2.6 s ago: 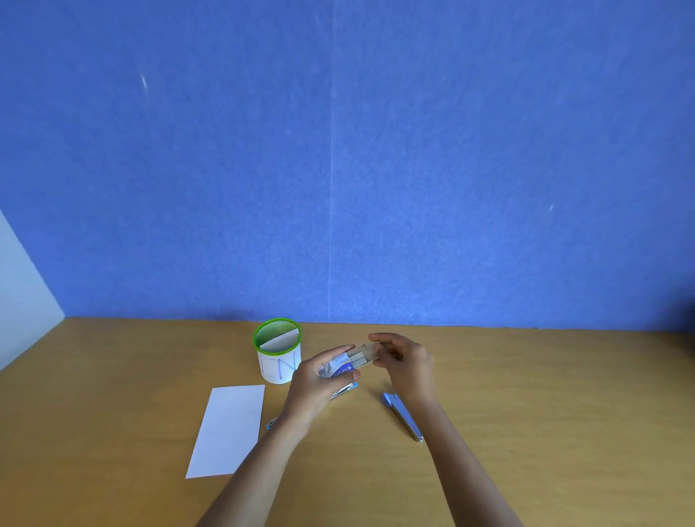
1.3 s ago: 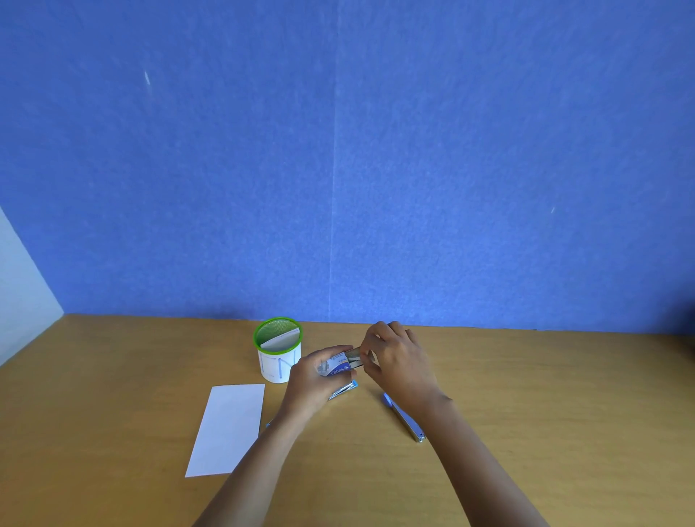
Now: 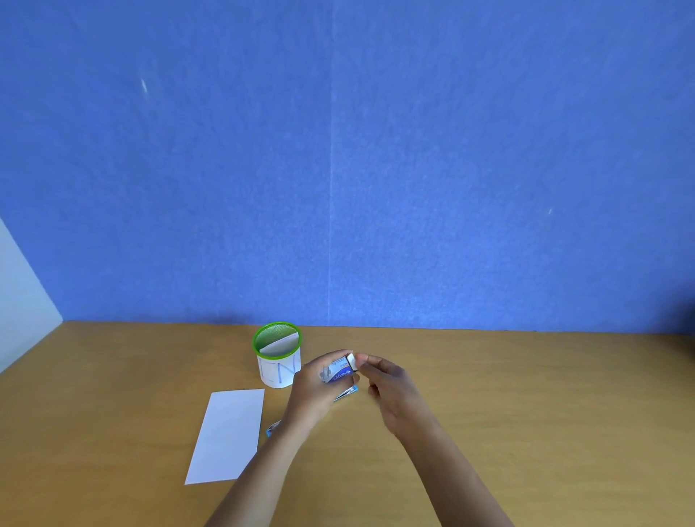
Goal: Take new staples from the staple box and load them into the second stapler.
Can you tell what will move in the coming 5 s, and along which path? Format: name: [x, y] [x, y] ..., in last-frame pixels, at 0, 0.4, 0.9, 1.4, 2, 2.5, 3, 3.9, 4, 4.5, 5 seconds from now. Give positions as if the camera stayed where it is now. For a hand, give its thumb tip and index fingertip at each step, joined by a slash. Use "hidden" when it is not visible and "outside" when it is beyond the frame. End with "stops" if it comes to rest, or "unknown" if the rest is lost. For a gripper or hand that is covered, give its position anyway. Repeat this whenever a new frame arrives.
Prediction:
small blue and white staple box: [339, 367] [341, 369] [339, 369] [337, 372] [388, 351] [436, 364] stops
metal stapler with light blue tips: [341, 394] [341, 394] [341, 394] [341, 394] [341, 394] [341, 394] [341, 394] [327, 388] [326, 382] [329, 370] [331, 370]
left hand: [359, 377]/[354, 352] [355, 373]/[352, 352] [354, 373]/[351, 351] [351, 377]/[347, 351] [346, 380]/[345, 356] [342, 392]/[350, 380] [335, 395]/[344, 383] [325, 396]/[325, 386] [327, 389]/[327, 378] [335, 373]/[336, 362] [336, 376]/[338, 364]
right hand: [355, 364]/[350, 360] [357, 364]/[346, 367] [357, 362]/[351, 365] [357, 367]/[346, 366] [398, 350]/[399, 352] [448, 361]/[450, 366] [459, 372]/[455, 366] [373, 374]/[367, 368] [367, 369]/[363, 360] [363, 360]/[362, 346] [367, 355]/[363, 343]

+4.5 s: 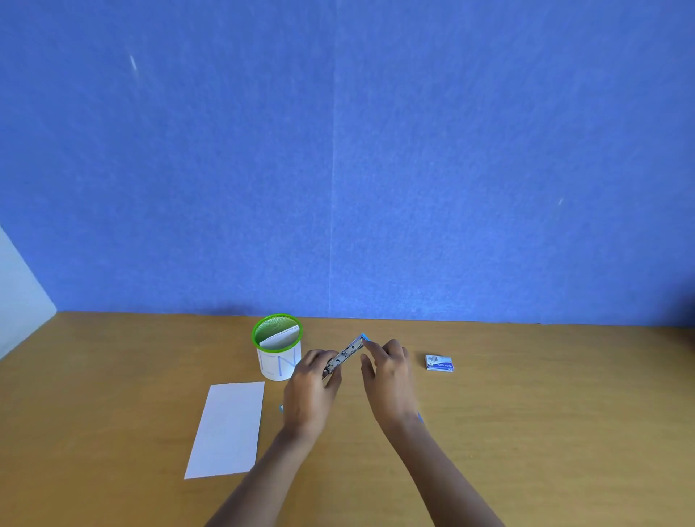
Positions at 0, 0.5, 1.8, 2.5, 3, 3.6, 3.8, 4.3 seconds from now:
strip of metal staples: hidden hidden hidden [360, 358] [356, 360] [346, 364] [347, 361] [342, 354]
left hand: [337, 367]/[338, 356] [338, 370]/[340, 359] [354, 363]/[342, 363] [354, 371]/[345, 368] [356, 370]/[345, 367] [340, 358]/[336, 359] stops
right hand: [366, 354]/[364, 339] [370, 349]/[366, 337] [376, 342]/[371, 336] [369, 357]/[366, 348] [367, 358]/[359, 352] [354, 365]/[355, 364] [358, 361]/[357, 362] [356, 358]/[350, 354]

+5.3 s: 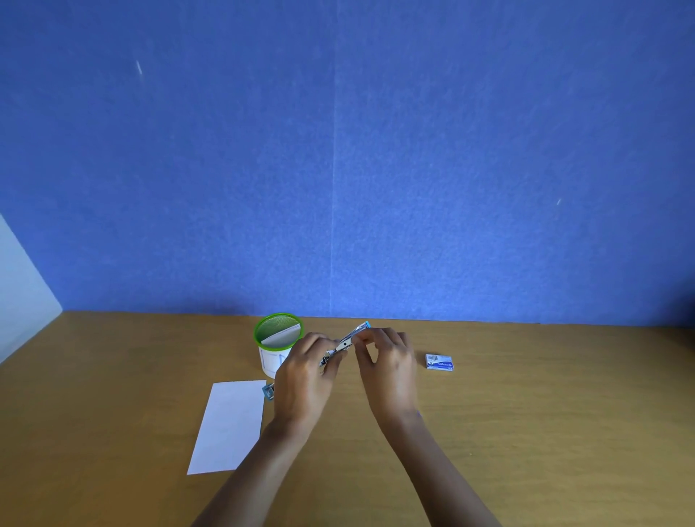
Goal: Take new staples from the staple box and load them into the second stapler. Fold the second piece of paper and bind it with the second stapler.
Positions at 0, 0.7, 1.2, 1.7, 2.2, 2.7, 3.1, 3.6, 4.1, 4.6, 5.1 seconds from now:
metal stapler with light blue tips: [333, 352] [334, 351] [355, 359] [364, 358] [362, 341] [366, 338] [368, 338] [371, 343] [398, 361] [439, 381] [432, 392]
left hand: [341, 353]/[336, 349] [346, 353]/[339, 347] [352, 360]/[353, 360] [340, 377]/[358, 358] [357, 360]/[363, 354] [360, 360]/[359, 357] [365, 359]/[360, 357] [369, 363]/[364, 363] [336, 361]/[340, 368] [245, 406]/[223, 384] [253, 410]/[215, 392]
right hand: [360, 341]/[358, 341] [370, 339]/[380, 324] [366, 339]/[376, 335] [381, 330]/[394, 324] [370, 333]/[366, 321] [367, 335]/[361, 324] [377, 334]/[361, 327] [381, 335]/[366, 330] [410, 337]/[384, 342] [434, 384]/[440, 380] [433, 398]/[443, 378]

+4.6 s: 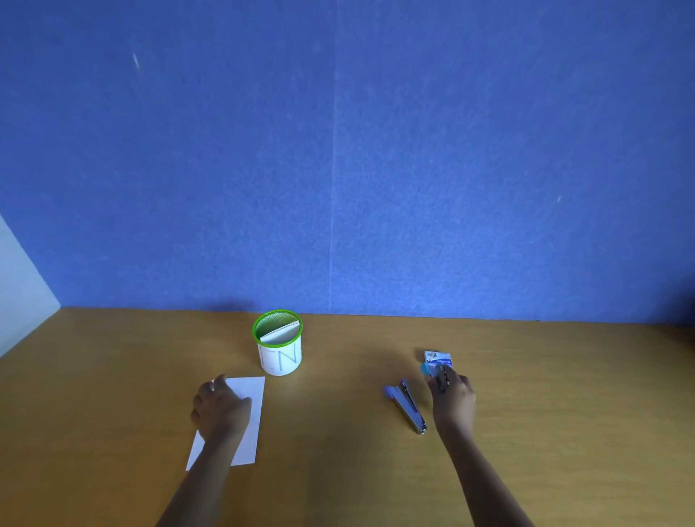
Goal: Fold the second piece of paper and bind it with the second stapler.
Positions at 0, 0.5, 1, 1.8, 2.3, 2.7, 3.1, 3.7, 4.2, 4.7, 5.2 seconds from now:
metal stapler with light blue tips: [438, 378] [431, 389] [430, 389] [446, 402] stops
white sheet of paper: [241, 426] [239, 422] [259, 403] [342, 318] [344, 322] [359, 337] [350, 338] [350, 313] [350, 341] stops
left hand: [244, 402]/[222, 380] [252, 407]/[214, 388] [256, 380]/[240, 360] [316, 336]/[286, 335] [316, 317]/[325, 315] [328, 325]/[338, 305] [329, 320]/[337, 296] [321, 307]/[346, 294] [332, 308]/[352, 296] [332, 312]/[338, 299] [332, 310]/[340, 300]
right hand: [433, 381]/[439, 377] [432, 395]/[442, 375] [429, 387]/[441, 372] [371, 335]/[366, 319] [351, 343]/[352, 313] [400, 321]/[378, 315] [371, 335]/[373, 299] [322, 357]/[329, 309] [370, 311]/[356, 303] [373, 313]/[358, 308] [373, 313]/[360, 309]

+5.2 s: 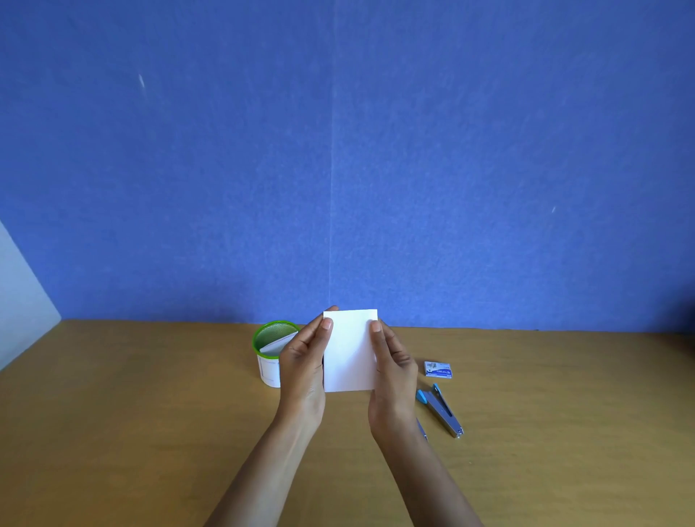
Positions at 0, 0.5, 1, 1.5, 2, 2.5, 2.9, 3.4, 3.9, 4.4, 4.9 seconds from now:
white sheet of paper: [350, 350] [348, 350] [348, 350] [347, 351] [348, 351] [345, 371] [345, 375] [346, 377] [323, 326] [336, 352] [353, 353]
left hand: [330, 320]/[339, 311] [329, 317]/[338, 312] [328, 319]/[336, 310] [325, 320]/[335, 311] [324, 320]/[331, 310] [356, 321]/[358, 310] [354, 325]/[354, 325] [346, 325]/[348, 324] [302, 290]/[303, 290] [315, 305]/[323, 306] [322, 297]/[343, 308]
right hand: [371, 324]/[358, 320] [370, 324]/[357, 325] [372, 319]/[360, 323] [347, 328]/[352, 326] [367, 322]/[353, 327] [353, 330]/[345, 328] [351, 331]/[341, 335] [357, 335]/[355, 338] [399, 357]/[394, 357] [366, 331]/[349, 319] [367, 324]/[359, 318]

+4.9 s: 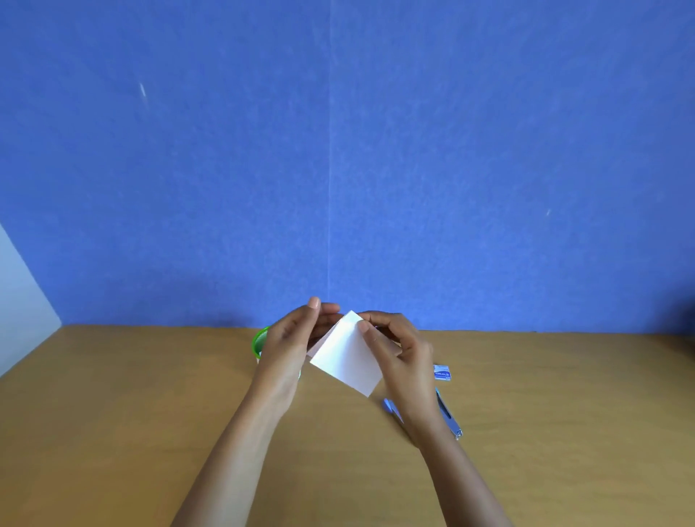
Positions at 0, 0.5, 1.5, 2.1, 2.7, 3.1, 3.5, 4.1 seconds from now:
white sheet of paper: [351, 354] [368, 342] [361, 346] [354, 348] [347, 359] [343, 360] [322, 336] [348, 345]
left hand: [321, 299]/[341, 310] [339, 324]/[335, 307] [332, 313]/[331, 309] [338, 312]/[340, 310] [351, 312]/[350, 313] [340, 316]/[345, 320] [320, 289]/[323, 291] [333, 329]/[336, 342]
right hand: [365, 325]/[356, 320] [394, 308]/[386, 309] [366, 312]/[364, 321] [379, 312]/[362, 332] [355, 318]/[350, 320] [349, 330]/[349, 338] [371, 337]/[368, 335] [371, 325]/[363, 329]

